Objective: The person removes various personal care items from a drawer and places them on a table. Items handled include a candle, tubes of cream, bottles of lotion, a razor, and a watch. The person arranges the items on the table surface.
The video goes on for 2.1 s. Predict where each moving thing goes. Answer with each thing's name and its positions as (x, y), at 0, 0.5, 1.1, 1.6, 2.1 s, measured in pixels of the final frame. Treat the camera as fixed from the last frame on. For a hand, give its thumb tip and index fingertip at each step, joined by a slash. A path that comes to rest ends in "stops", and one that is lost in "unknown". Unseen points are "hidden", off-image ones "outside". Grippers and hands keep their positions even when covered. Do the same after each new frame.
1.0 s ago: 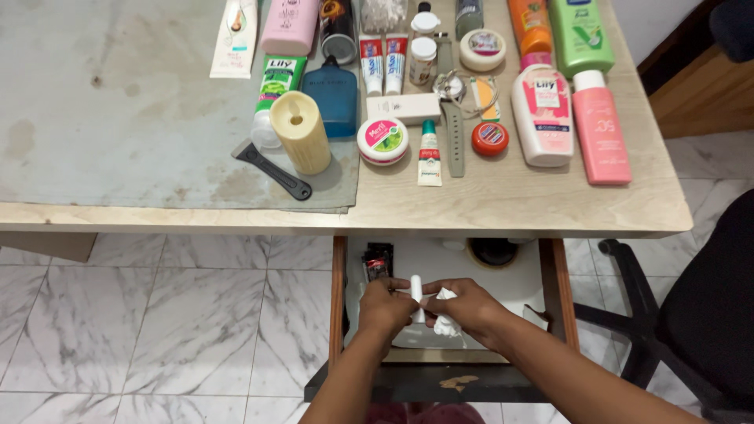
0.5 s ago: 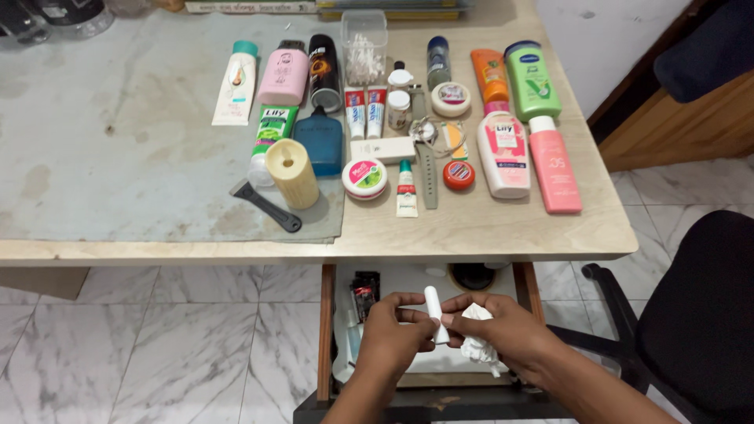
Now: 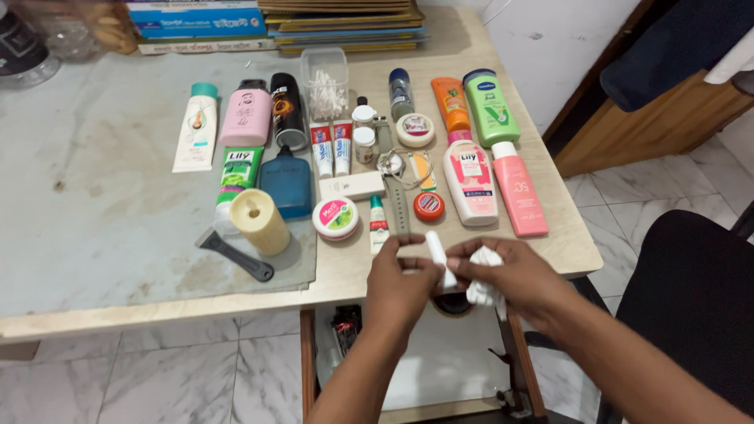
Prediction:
small white stick tube: (439, 258) (420, 148) (418, 153) (417, 157) (427, 170)
crumpled white tissue: (484, 276) (457, 168) (439, 162) (457, 173) (488, 286)
left hand: (438, 272)/(421, 246) (433, 165)/(427, 171) (427, 167)/(422, 171) (418, 180)/(416, 176) (462, 288)/(457, 279)
right hand: (454, 263)/(451, 263) (433, 169)/(433, 165) (430, 175)/(427, 159) (436, 179)/(437, 171) (466, 295)/(465, 283)

